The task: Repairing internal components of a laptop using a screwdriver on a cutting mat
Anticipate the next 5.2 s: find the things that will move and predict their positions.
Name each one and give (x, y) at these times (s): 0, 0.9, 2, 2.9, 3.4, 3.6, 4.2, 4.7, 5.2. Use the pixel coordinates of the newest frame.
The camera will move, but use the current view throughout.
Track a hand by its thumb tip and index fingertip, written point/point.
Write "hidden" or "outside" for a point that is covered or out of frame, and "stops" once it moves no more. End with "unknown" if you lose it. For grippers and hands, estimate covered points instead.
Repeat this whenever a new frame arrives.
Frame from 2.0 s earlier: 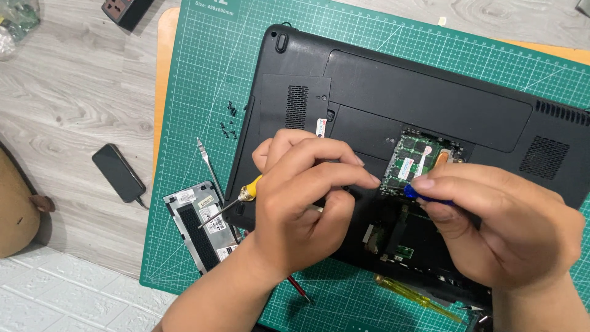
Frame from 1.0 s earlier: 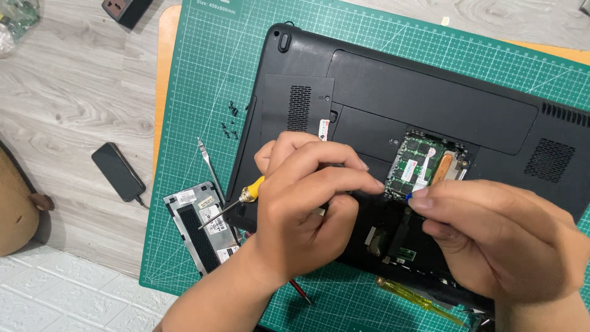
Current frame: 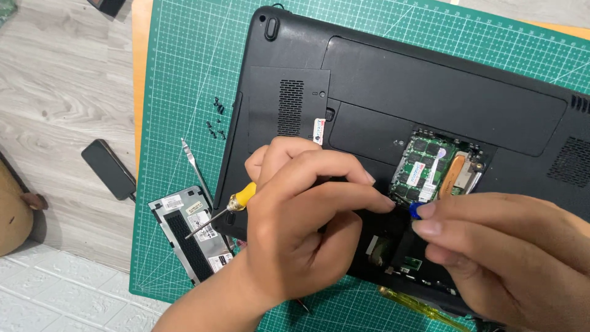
small blue-handled screwdriver: (417, 210) (493, 240) (483, 182) (404, 196) (435, 201) (437, 207) (450, 205) (444, 205) (403, 240)
left hand: (337, 184)/(388, 206) (396, 218)/(392, 202) (293, 175)/(321, 174) (301, 213)/(295, 224) (315, 202)/(338, 201) (354, 220)/(354, 207) (374, 241)/(379, 233) (377, 238)/(369, 231) (374, 216)/(348, 227)
right hand: (441, 256)/(420, 222) (561, 249)/(528, 217) (535, 181)/(514, 157) (456, 189)/(439, 185) (513, 190)/(492, 184) (523, 192)/(501, 180) (519, 196)/(503, 178) (508, 199)/(495, 185) (446, 259)/(413, 256)

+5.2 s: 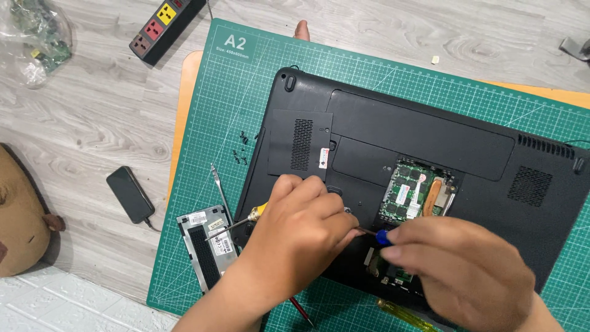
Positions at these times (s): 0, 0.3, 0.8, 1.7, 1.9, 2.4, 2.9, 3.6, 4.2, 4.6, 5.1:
small blue-handled screwdriver: (383, 238) (386, 244) (407, 242) (406, 211) (406, 212) (406, 216) (424, 227) (444, 239) (437, 240) (429, 244) (420, 248)
left hand: (363, 223)/(342, 233) (376, 223)/(359, 228) (381, 230)/(373, 219) (343, 187)/(360, 194) (343, 189)/(361, 194) (342, 187)/(363, 194) (360, 268)/(370, 246) (388, 303)/(399, 302) (388, 303)/(398, 300) (386, 304)/(397, 300) (386, 309)/(396, 303)
right hand: (416, 251)/(392, 250) (409, 271)/(385, 258) (437, 262)/(430, 255) (426, 218)/(411, 217) (427, 219)/(410, 218) (422, 230)/(412, 227) unknown

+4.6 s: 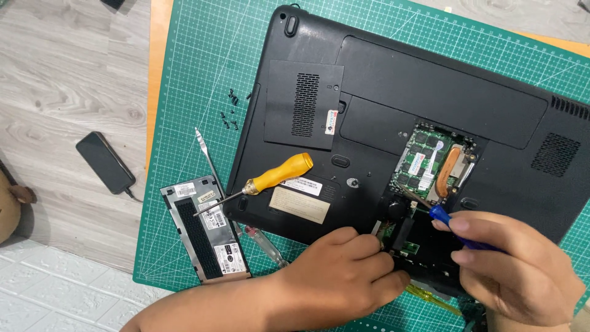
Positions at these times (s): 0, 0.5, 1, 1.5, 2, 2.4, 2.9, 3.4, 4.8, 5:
small blue-handled screwdriver: (442, 217) (436, 222) (426, 228) (415, 233) (448, 231) (492, 248) (475, 251) (471, 251) (478, 221) (459, 213)
left hand: (394, 279)/(406, 275) (393, 283)/(404, 277) (392, 282)/(402, 277) (395, 279)/(397, 277) (395, 283)/(405, 276) (390, 261)/(387, 229) (392, 260)/(390, 240) (388, 258)/(390, 242) (389, 253)/(380, 245) (388, 252)/(375, 249)
right hand: (460, 254)/(458, 254) (449, 272)/(443, 261) (437, 297)/(421, 269) (412, 278)/(417, 276) (464, 286)/(464, 282) (584, 271)/(567, 267) (506, 259)/(545, 269) (520, 262)/(534, 266) (503, 236)/(532, 254) (475, 224)/(490, 249)

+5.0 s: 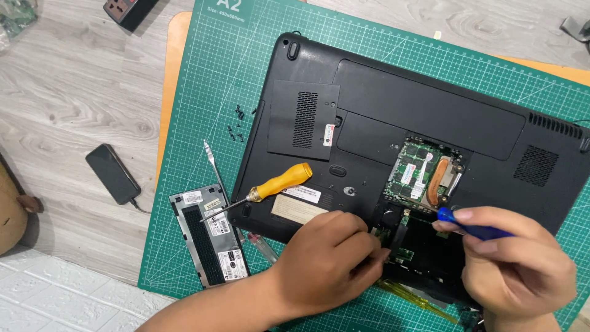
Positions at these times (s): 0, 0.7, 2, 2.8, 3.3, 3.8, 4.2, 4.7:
small blue-handled screwdriver: (452, 218) (443, 215) (458, 233) (450, 249) (451, 249) (468, 201) (455, 192) (450, 190)
left hand: (385, 254)/(372, 251) (385, 251)/(372, 252) (389, 254)/(392, 234) (387, 255)/(389, 234) (389, 255)/(389, 232) (388, 258)/(368, 256) stops
right hand: (467, 228)/(481, 252) (461, 225)/(473, 249) (492, 232)/(506, 218) (484, 255)/(498, 251) (487, 254)/(506, 250) (504, 205)/(530, 205) (487, 193)/(512, 195) (480, 191)/(507, 193)

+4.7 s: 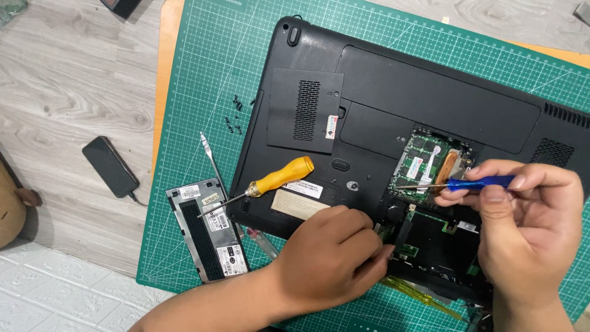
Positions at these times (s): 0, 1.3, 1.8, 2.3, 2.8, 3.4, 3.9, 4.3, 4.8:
small blue-handled screwdriver: (459, 184) (459, 193) (458, 192) (457, 194) (457, 196) (461, 201) (473, 229) (471, 233) (469, 236)
left hand: (390, 252)/(372, 252) (389, 251)/(371, 253) (389, 251)/(371, 253) (390, 251)/(371, 253) (390, 252)/(372, 254) (391, 253)/(376, 252) (386, 247)/(398, 225) (387, 249)/(397, 237) (389, 249)/(395, 234)
right hand: (491, 186)/(520, 188) (489, 197)/(521, 211) (489, 198)/(520, 213) (487, 201)/(518, 218) (487, 205)/(518, 222) (493, 211)/(525, 229) (511, 227)/(544, 235) (510, 231)/(541, 238) (512, 236)/(546, 247)

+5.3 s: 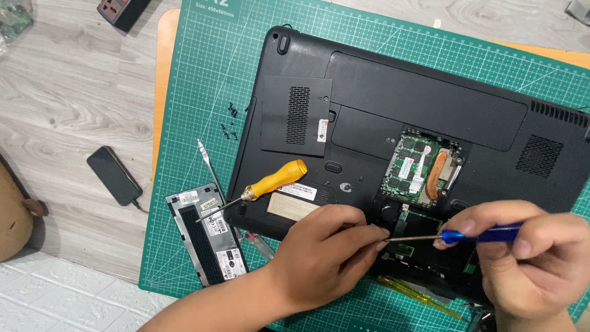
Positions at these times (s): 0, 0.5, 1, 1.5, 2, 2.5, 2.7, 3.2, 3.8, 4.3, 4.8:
small blue-handled screwdriver: (455, 237) (446, 247) (452, 248) (452, 245) (451, 243) (470, 222) (470, 195) (452, 185) stops
left hand: (379, 246)/(385, 229) (378, 245)/(381, 228) (381, 248)/(382, 225) (384, 251)/(386, 234) (383, 250)/(384, 232) (375, 241)/(359, 241) (374, 241)/(351, 248) (375, 244)/(356, 250) (376, 245)/(359, 249) stops
right hand: (494, 238)/(525, 250) (475, 252)/(497, 268) (483, 252)/(508, 264) (487, 245)/(518, 255) (487, 244)/(515, 249) (506, 225)/(533, 237) (508, 200)/(536, 205) (487, 186)/(513, 191) (483, 185)/(508, 190) stops

